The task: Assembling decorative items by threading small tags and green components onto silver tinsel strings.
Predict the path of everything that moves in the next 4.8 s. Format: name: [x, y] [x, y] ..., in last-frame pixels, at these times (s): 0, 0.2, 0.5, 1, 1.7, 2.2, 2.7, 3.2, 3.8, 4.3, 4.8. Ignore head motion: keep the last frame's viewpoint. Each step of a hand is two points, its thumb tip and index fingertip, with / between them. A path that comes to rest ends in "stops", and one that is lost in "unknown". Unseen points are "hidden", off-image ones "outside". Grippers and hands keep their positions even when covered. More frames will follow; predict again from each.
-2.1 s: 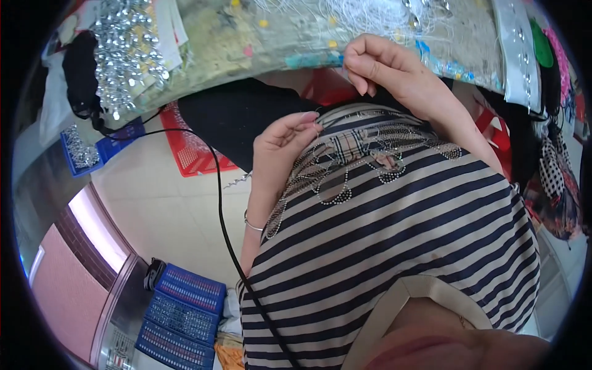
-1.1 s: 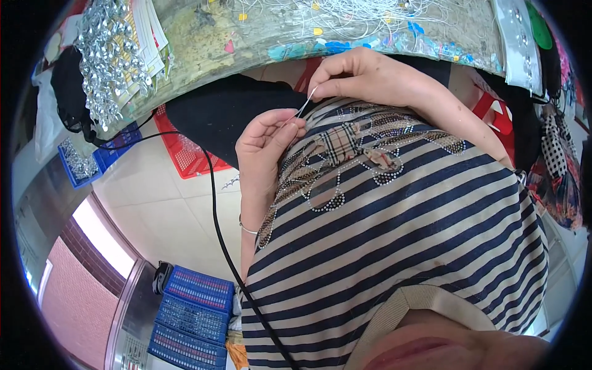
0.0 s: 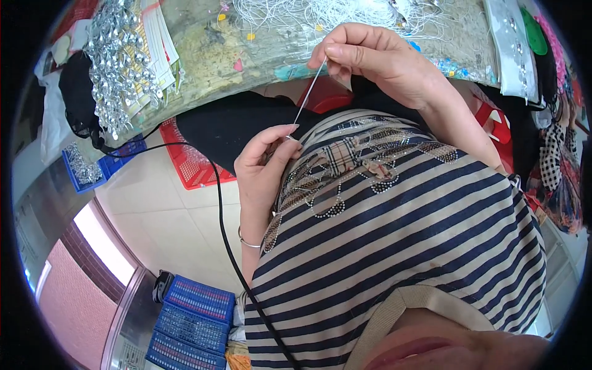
twisted silver strip: [272, 150] [274, 145] [277, 135] [236, 69] [85, 80] hidden hidden hidden hidden hidden hidden
white string loop: [310, 91] [307, 90] [316, 80] hidden hidden hidden hidden hidden hidden hidden hidden
twisted silver strip: hidden hidden hidden hidden hidden hidden hidden [144, 83] [228, 98] [244, 82] [252, 59]
white string loop: hidden hidden hidden hidden hidden hidden hidden hidden hidden outside [283, 28]
left hand: [293, 145]/[291, 126] [295, 146]/[286, 118] [287, 148]/[280, 133] [226, 119]/[227, 112] [104, 96]/[93, 95] [207, 113]/[201, 102] [230, 95]/[228, 85] [145, 67]/[123, 57] [224, 99]/[225, 77] [252, 99]/[244, 74] [264, 73]/[251, 44]
right hand: [330, 51]/[317, 61] [334, 44]/[319, 56] outside/[348, 8] outside [314, 7]/[306, 13] outside unknown

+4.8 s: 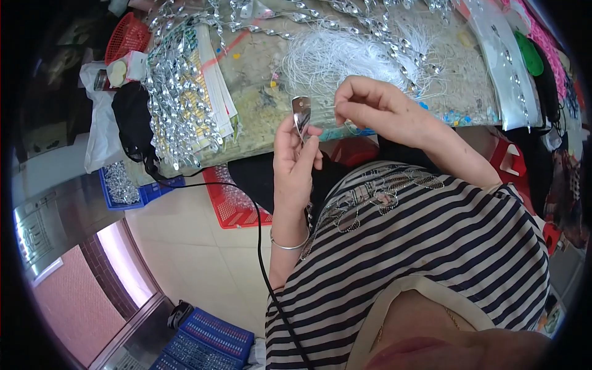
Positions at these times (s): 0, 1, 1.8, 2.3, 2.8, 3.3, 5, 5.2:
twisted silver strip: [302, 125] [306, 126] [320, 141] [326, 148] hidden hidden hidden hidden
white string loop: [326, 107] [321, 116] [326, 115] [336, 123] [322, 153] [335, 153] [341, 140] [341, 144]
left hand: [311, 137]/[300, 113] [319, 139]/[303, 112] [332, 151]/[316, 116] [333, 159]/[329, 128] [335, 161]/[335, 147] [293, 182]/[294, 174] [338, 155]/[343, 149] [338, 152]/[343, 144]
right hand: [341, 107]/[340, 112] [340, 123]/[344, 126] [336, 122]/[336, 119] [341, 118]/[340, 117] [331, 150]/[329, 149] [383, 127]/[381, 124] [344, 125]/[341, 123] [346, 137]/[347, 136]

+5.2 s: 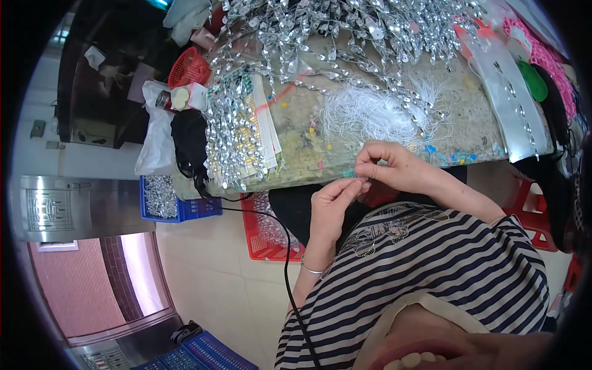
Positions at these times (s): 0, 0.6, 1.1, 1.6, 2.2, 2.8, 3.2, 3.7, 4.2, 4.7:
twisted silver strip: hidden hidden [342, 209] hidden hidden hidden hidden hidden [309, 249] [313, 243]
left hand: [356, 184]/[361, 178] [353, 184]/[356, 178] [348, 179]/[351, 172] [355, 184]/[361, 178] [364, 188]/[369, 185] [362, 187]/[367, 182] [366, 190]/[371, 185] [359, 181]/[362, 175] [357, 182]/[360, 177] [364, 182]/[366, 177]
right hand: [361, 170]/[363, 171] [365, 169]/[356, 169] [358, 168]/[350, 171] [359, 170]/[358, 171] [362, 177]/[361, 179] [365, 170]/[363, 173] [363, 176]/[362, 179] [365, 170]/[365, 173] [373, 165]/[365, 170] [375, 168]/[368, 170]

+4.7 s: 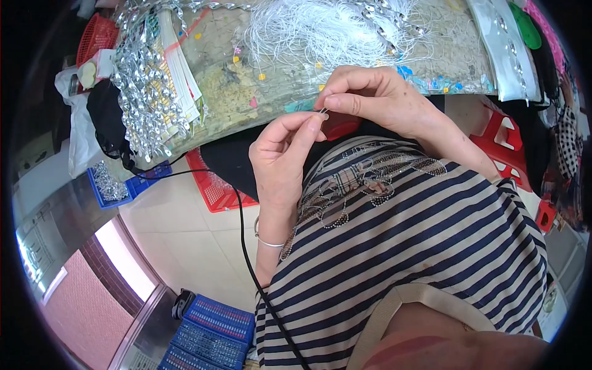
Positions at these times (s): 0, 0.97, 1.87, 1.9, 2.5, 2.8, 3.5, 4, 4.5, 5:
twisted silver strip: [257, 225] [260, 234] [258, 229] [258, 229] [259, 250] [265, 259] [271, 258] hidden hidden hidden
white string loop: [324, 111] [327, 118] [320, 109] [321, 109] [318, 121] [322, 125] [331, 138] [312, 128] [302, 107] [297, 109]
left hand: [315, 123]/[317, 115] [316, 129]/[320, 118] [311, 125]/[314, 116] [311, 125]/[314, 117] [307, 135]/[308, 125] [311, 144]/[312, 132] [324, 148]/[326, 137] [304, 139]/[306, 128] [288, 132]/[286, 121] [295, 117]/[299, 110]
right hand: [330, 103]/[319, 105] [330, 110]/[327, 113] [333, 124]/[317, 106] [334, 126]/[318, 109] [329, 135]/[314, 110] [338, 140]/[320, 118] [344, 135]/[333, 130] [319, 119]/[325, 112] [320, 81]/[315, 102] [315, 122]/[310, 117]

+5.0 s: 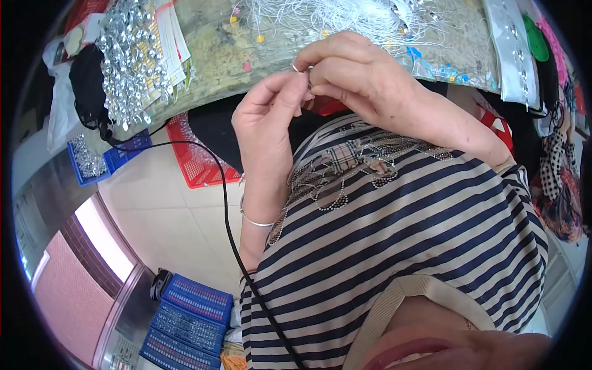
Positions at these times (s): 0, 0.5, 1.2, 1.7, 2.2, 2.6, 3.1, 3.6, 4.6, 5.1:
twisted silver strip: hidden hidden hidden [279, 114] [255, 189] [253, 196] [255, 210] [278, 179] [312, 135] [251, 88]
white string loop: [300, 71] [311, 79] [310, 78] [306, 76] [314, 80] [315, 81] [316, 85] [322, 87] [348, 87] hidden
left hand: [296, 80]/[301, 73] [308, 89]/[307, 84] [305, 88]/[308, 84] [307, 91]/[305, 86] [312, 92]/[311, 85] [309, 93]/[314, 87] [310, 94]/[312, 87] [321, 97]/[320, 90] [320, 139]/[320, 119] [251, 124]/[249, 119]
right hand: [319, 88]/[314, 81] [327, 77]/[329, 76] [315, 66]/[307, 62] [330, 80]/[323, 74] [327, 83]/[330, 75] [333, 85]/[335, 84] [333, 90]/[324, 87] [332, 84]/[326, 87] outside/[378, 2] outside

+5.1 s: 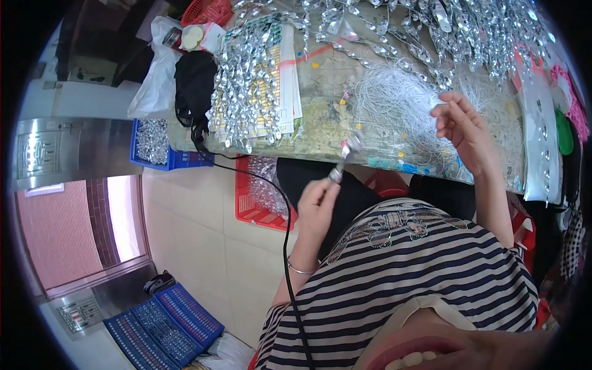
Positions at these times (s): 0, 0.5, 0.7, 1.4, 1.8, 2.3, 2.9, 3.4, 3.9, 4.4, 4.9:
twisted silver strip: [343, 160] [219, 80] [219, 79] hidden hidden hidden hidden hidden hidden hidden hidden
twisted silver strip: hidden hidden hidden hidden [383, 30] [372, 87] [332, 132] [360, 174] [372, 166] [376, 158] [370, 158]
left hand: [335, 187]/[334, 183] [231, 109]/[224, 98] [232, 109]/[218, 95] [332, 181]/[331, 170] [327, 167]/[331, 157] [348, 132]/[343, 116] [336, 141]/[332, 123] [363, 183]/[368, 179] [373, 176]/[378, 170] [374, 171]/[376, 157] [377, 180]/[367, 148]
right hand: [455, 103]/[444, 100] [419, 145]/[411, 144] [413, 134]/[406, 135] [355, 57]/[357, 49] [413, 34]/[416, 35] [431, 134]/[421, 139] [403, 66]/[401, 62] [398, 50]/[401, 48] [555, 74]/[542, 77] [405, 162]/[401, 167] [401, 163]/[400, 163]

